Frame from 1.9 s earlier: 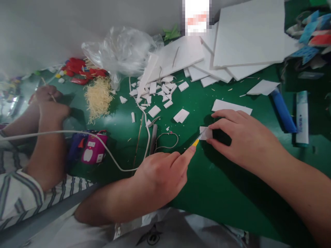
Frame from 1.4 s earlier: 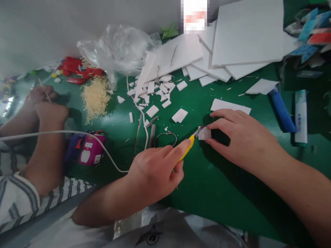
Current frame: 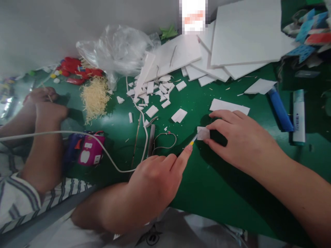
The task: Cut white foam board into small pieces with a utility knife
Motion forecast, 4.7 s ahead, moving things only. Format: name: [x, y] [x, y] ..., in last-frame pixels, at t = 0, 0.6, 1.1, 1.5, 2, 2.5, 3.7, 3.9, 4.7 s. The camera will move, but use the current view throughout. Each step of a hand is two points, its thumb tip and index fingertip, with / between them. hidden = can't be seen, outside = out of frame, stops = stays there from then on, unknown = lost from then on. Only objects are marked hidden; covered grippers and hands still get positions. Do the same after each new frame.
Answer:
yellow utility knife: [183, 158] [177, 161] [174, 152] [175, 150] [187, 144] [187, 151] stops
small white foam piece: [203, 134] [204, 133] [206, 129] [208, 128] [208, 125] [199, 137] [207, 135] [209, 126] [202, 141]
tiny white foam offcut: hidden hidden hidden hidden hidden hidden [192, 146] [174, 120] hidden
left hand: [174, 165]/[190, 148] [171, 166]/[186, 152] [170, 162]/[178, 144] [172, 156]/[180, 140] [194, 155]/[187, 133] [194, 145]/[191, 146] [191, 146]/[190, 149] [170, 121]/[171, 125] [194, 138]/[192, 142]
right hand: [208, 134]/[208, 132] [207, 134]/[208, 132] [204, 137]/[207, 124] [215, 131]/[206, 121] [214, 128]/[208, 122] [205, 141]/[200, 133] [210, 139]/[203, 130] [214, 129]/[205, 121] [207, 141]/[196, 134]

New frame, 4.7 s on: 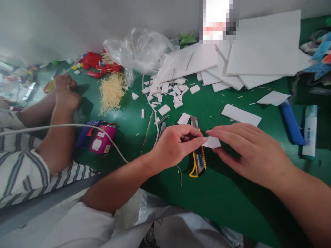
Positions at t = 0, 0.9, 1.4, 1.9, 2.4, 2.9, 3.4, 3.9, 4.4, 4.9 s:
yellow utility knife: [198, 150] [190, 143] [193, 145] [198, 145] [193, 141] [191, 141] [196, 146] [199, 148] stops
small white foam piece: [212, 143] [219, 130] [217, 131] [217, 132] [217, 132] [213, 132] [213, 132] stops
left hand: [205, 138]/[202, 142] [183, 159]/[193, 133] [190, 150]/[194, 138] [193, 155]/[205, 138] [189, 148]/[198, 131] [187, 147]/[197, 131] [190, 153]/[202, 136] [191, 157]/[203, 139] [194, 157]/[204, 140] [195, 157]/[205, 141]
right hand: [217, 143]/[207, 135] [225, 135]/[219, 125] [222, 132]/[220, 130] [222, 133]/[220, 131] [222, 135]/[223, 132] [218, 137]/[221, 128] [220, 134]/[218, 127] [219, 133]/[215, 126] [219, 132]/[218, 133] [220, 132]/[217, 131]

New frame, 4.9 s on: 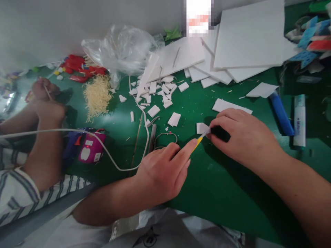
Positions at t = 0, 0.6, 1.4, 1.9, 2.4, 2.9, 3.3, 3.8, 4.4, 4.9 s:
yellow utility knife: [191, 150] [191, 152] [191, 151] [191, 152] [190, 153] [190, 152] [191, 153] [191, 153] [188, 155] [180, 155]
left hand: [187, 159]/[196, 140] [186, 159]/[196, 142] [187, 158]/[200, 142] [187, 158]/[199, 141] [187, 158]/[199, 142] [186, 159]/[199, 141] [185, 159]/[199, 142] [184, 159]/[198, 142] [181, 160]/[195, 145] [169, 164]/[189, 150]
right hand: [212, 130]/[210, 128] [211, 130]/[200, 123] [211, 130]/[200, 124] [210, 129]/[199, 124] [211, 129]/[200, 125] [211, 129]/[199, 125] [211, 129]/[200, 125] stops

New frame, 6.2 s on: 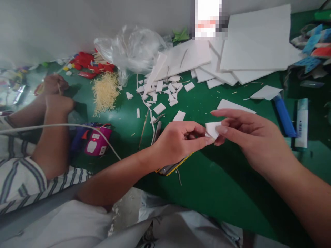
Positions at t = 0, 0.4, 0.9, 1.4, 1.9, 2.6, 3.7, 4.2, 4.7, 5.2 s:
yellow utility knife: [177, 161] [177, 161] [181, 154] [187, 140] [194, 132] [194, 131] [193, 131] [193, 132] [194, 133] [192, 144]
small white foam piece: [214, 130] [223, 121] [223, 120] [222, 117] [223, 120] [222, 123] [224, 125] [224, 125] [226, 123] [232, 117]
tiny white foam offcut: hidden [204, 129] [166, 108] stops
left hand: [213, 141]/[205, 144] [202, 129]/[201, 131] [195, 149]/[185, 142] [189, 139]/[188, 136] [202, 134]/[197, 129] [198, 133]/[197, 126] [198, 134]/[196, 128] [198, 133]/[196, 127] [199, 136]/[197, 129] [199, 145]/[195, 141]
right hand: [211, 128]/[211, 120] [219, 120]/[223, 117] [222, 119]/[221, 114] [221, 118]/[221, 116] [219, 121]/[221, 119] [219, 120]/[216, 115] [219, 119]/[215, 119] [219, 120]/[216, 119] [222, 119]/[220, 119] [233, 115]/[225, 112]

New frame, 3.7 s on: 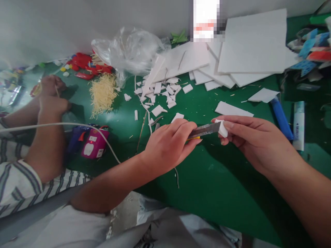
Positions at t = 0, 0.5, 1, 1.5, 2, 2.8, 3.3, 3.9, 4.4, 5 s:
yellow utility knife: [191, 135] [191, 135] [193, 137] [190, 147] stops
small white foam piece: [222, 128] [222, 129] [224, 127] [231, 120] [213, 133] [211, 136] [209, 132] [206, 134] [216, 123] [248, 100]
left hand: [196, 137]/[194, 131] [196, 137]/[194, 130] [198, 140]/[195, 132] [197, 148]/[193, 144] [200, 139]/[198, 134] [195, 134]/[195, 135] [207, 141]/[202, 131] [197, 136]/[203, 135] [198, 139]/[197, 136] [192, 147]/[192, 144]
right hand: [217, 123]/[213, 122] [217, 124]/[214, 123] [221, 122]/[218, 122] [231, 118]/[223, 115] [220, 133]/[206, 130] [216, 134]/[206, 132] [218, 132]/[209, 132] [213, 137]/[202, 124] [221, 127]/[216, 114] [243, 105]/[248, 92]

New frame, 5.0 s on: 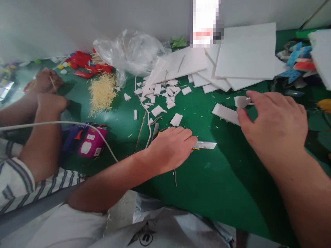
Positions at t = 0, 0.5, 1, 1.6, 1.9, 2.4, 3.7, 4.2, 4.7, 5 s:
yellow utility knife: [188, 145] [186, 145] [189, 145] [179, 133] [186, 143] [194, 147] [196, 147] [192, 151] [188, 160] [184, 172]
small white foam piece: [242, 102] [186, 114] stops
white foam strip: [229, 115] [231, 117] [232, 118] [211, 133] [213, 134] [212, 133] [211, 133] [208, 134] [214, 122] [205, 128]
left hand: [190, 146]/[190, 144] [192, 147]/[192, 147] [186, 147]/[189, 143] [178, 137]/[185, 125] [182, 152]/[193, 131] [186, 156]/[202, 133] [190, 153]/[203, 133] [186, 161]/[196, 142] [190, 169]/[197, 152] [194, 136]/[184, 135]
right hand: [238, 107]/[242, 95] [209, 119]/[208, 109] [228, 119]/[224, 111] [214, 133]/[212, 128] [213, 135]/[213, 127] [211, 141]/[210, 127] [213, 133]/[217, 140] [212, 135]/[216, 142] [217, 126]/[217, 124] [211, 133]/[209, 125]

